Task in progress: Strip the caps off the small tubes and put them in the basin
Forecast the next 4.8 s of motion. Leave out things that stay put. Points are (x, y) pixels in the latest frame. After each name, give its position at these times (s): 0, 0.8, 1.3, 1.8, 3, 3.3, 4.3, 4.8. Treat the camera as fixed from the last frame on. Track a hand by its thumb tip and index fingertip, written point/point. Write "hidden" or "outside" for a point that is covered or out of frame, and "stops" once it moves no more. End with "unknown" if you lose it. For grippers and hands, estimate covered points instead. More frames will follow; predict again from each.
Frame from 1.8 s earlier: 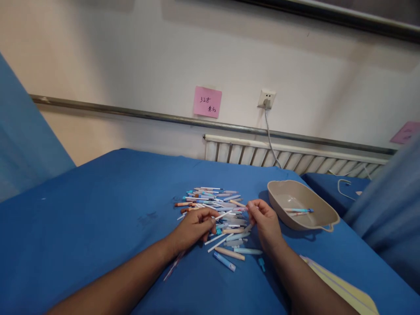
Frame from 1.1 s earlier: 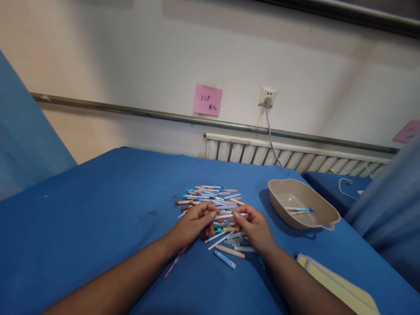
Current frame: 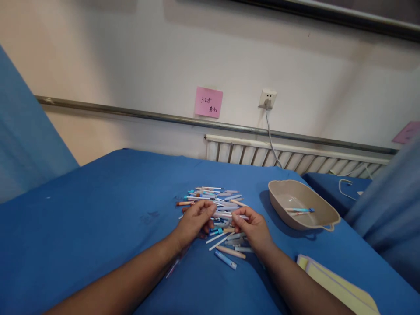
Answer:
pale pink pen tube: (226, 215) (227, 216) (225, 216) (230, 215) (297, 209) (296, 209) (305, 218) (305, 218)
pink patterned pen tube: (173, 268) (173, 268) (173, 268) (173, 268) (173, 268) (173, 268) (173, 268) (179, 258)
left hand: (218, 208)/(216, 215) (219, 210)/(216, 217) (222, 219)/(218, 212) (220, 214)/(216, 210) (223, 220)/(220, 220) (225, 220)/(221, 222) (189, 237)/(186, 243) (187, 258)/(187, 254)
right hand: (232, 215)/(233, 218) (233, 215)/(233, 217) (233, 215)/(233, 218) (233, 215)/(235, 216) (317, 197)/(313, 201) (309, 197)/(310, 203) (228, 236)/(226, 240) (227, 243)/(225, 245)

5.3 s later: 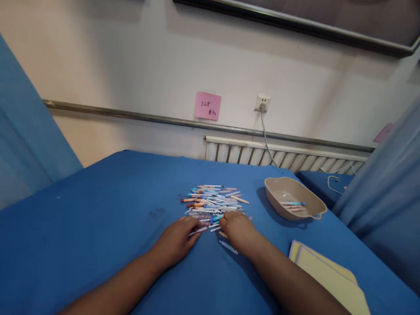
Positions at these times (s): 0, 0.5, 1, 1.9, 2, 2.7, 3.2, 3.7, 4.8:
thin white pen refill: hidden (246, 194) (252, 205) (245, 209) (247, 209) (245, 209) (235, 230) (230, 229) (234, 225)
peach pen barrel: (223, 234) (223, 234) (220, 228) (215, 217) (216, 218) (202, 213) (214, 230) (214, 228) (202, 221)
left hand: (203, 232)/(203, 233) (207, 231)/(212, 229) (223, 234)/(224, 234) (220, 216)/(219, 216) (220, 217)/(218, 217) (209, 208)/(208, 206) (212, 235)/(218, 233) (214, 232)/(219, 233) (207, 204)/(217, 209)
right hand: (223, 229)/(223, 228) (243, 197)/(244, 198) (251, 201)/(250, 205) (250, 201)/(245, 206) (252, 201)/(248, 205) (242, 210)/(240, 216) (241, 230)/(228, 224) (231, 230)/(227, 231) (231, 225)/(230, 226)

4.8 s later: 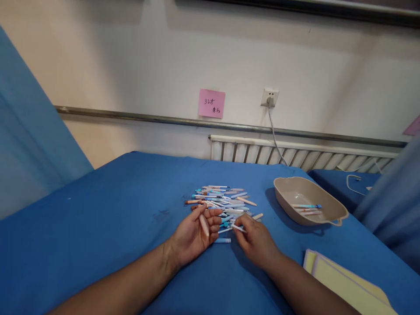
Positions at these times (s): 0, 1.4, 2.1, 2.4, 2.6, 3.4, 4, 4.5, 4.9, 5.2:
thin white pen refill: (240, 229) (242, 227) (250, 222) (250, 216) (250, 214) (246, 219) (251, 216) (251, 217) (246, 217) (238, 226)
peach pen barrel: (204, 225) (214, 227) (210, 222) (209, 222) (210, 222) (210, 224) (224, 228) (225, 230) (231, 232) (228, 235)
left hand: (210, 206)/(221, 212) (231, 231)/(229, 234) (227, 223)/(224, 226) (227, 221)/(223, 226) (227, 222)/(224, 226) (228, 225)/(224, 225) (227, 230)/(229, 237) (228, 232)/(230, 239) (232, 234)/(234, 245) (232, 234)/(236, 241)
right hand: (237, 229)/(235, 230) (229, 228)/(233, 234) (254, 208)/(240, 219) (256, 207)/(245, 216) (253, 208)/(245, 215) (242, 217)/(235, 223) (247, 215)/(239, 220) (245, 216)/(237, 222) (238, 223)/(232, 221) (249, 215)/(244, 218)

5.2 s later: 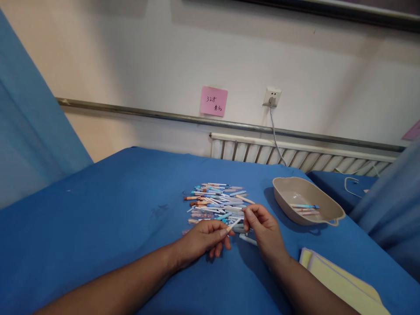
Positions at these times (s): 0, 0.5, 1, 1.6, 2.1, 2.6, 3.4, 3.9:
thin white pen refill: (236, 222) (235, 225) (219, 206) (212, 203) (212, 205) (223, 211) (233, 224) hidden
peach pen barrel: (226, 231) (227, 233) (210, 226) (202, 220) (203, 220) (208, 230) (224, 230) (225, 230)
light blue pen tube: (221, 236) (221, 236) (221, 236) (221, 236) (218, 240) (237, 213) (245, 213) (239, 221)
left hand: (231, 230)/(234, 237) (231, 235)/(232, 241) (219, 215)/(221, 218) (211, 208)/(213, 211) (213, 210)/(214, 213) (220, 218)/(221, 223) (229, 232)/(227, 237) (231, 235)/(227, 236)
right hand: (247, 212)/(243, 215) (243, 214)/(243, 221) (249, 210)/(251, 217) (232, 239)/(224, 236) (228, 242)/(221, 241) (237, 222)/(234, 212) (246, 210)/(249, 202) (237, 223)/(240, 214)

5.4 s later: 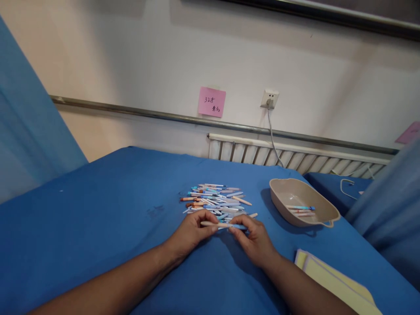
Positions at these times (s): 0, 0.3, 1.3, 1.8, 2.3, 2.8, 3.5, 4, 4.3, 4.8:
peach pen barrel: (210, 224) (219, 227) (221, 235) (212, 233) (209, 231) (210, 229) (216, 229) (207, 226) (200, 216) (201, 213)
light blue pen tube: (236, 227) (236, 227) (234, 229) (227, 213) (222, 209) (222, 208) (225, 223) (219, 206) (207, 198) (206, 200)
teal pen cap: hidden hidden (264, 264) (265, 264) (255, 253) (256, 237) (257, 241) stops
left hand: (221, 226)/(216, 226) (219, 219)/(215, 229) (227, 236)/(224, 242) (224, 224)/(220, 229) (220, 218)/(219, 225) (218, 217)/(221, 222) (223, 229)/(221, 228) (215, 218)/(214, 218) (206, 206)/(209, 211) (209, 213)/(203, 220)
right hand: (232, 229)/(229, 228) (232, 229)/(229, 228) (242, 219)/(237, 218) (262, 259)/(269, 257) (251, 250)/(251, 250) (252, 229)/(255, 234) (251, 227)/(250, 230) (251, 236)/(242, 235) (248, 227)/(241, 226) (253, 218)/(249, 218)

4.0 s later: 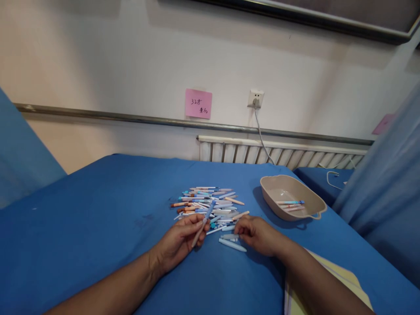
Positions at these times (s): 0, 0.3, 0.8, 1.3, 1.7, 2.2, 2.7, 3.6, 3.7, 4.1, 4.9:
peach pen barrel: (198, 233) (190, 223) (192, 219) (192, 220) hidden hidden hidden hidden hidden hidden hidden
light blue pen tube: (210, 210) (197, 204) (196, 205) (196, 207) (178, 196) (180, 203) (180, 207) (193, 207) (198, 210) (213, 226) (214, 230)
small blue pen cap: hidden hidden hidden hidden hidden hidden hidden (212, 232) (215, 227) (229, 220) (226, 225)
left hand: (206, 223)/(205, 224) (197, 212)/(200, 217) (200, 218)/(194, 226) (202, 219)/(194, 228) (188, 203)/(184, 215) (188, 209)/(192, 212) (188, 212)/(191, 214) (195, 216)/(196, 222) (195, 216)/(198, 226) (206, 230)/(210, 237) (206, 236)/(210, 241)
right hand: (245, 237)/(236, 237) (242, 229)/(234, 228) (246, 218)/(242, 219) (250, 226)/(245, 228) (248, 229)/(243, 232) (240, 223)/(237, 225) (220, 231)/(215, 230) (214, 235)/(212, 232) (217, 230)/(215, 229) (233, 217)/(230, 219) (231, 221)/(227, 225)

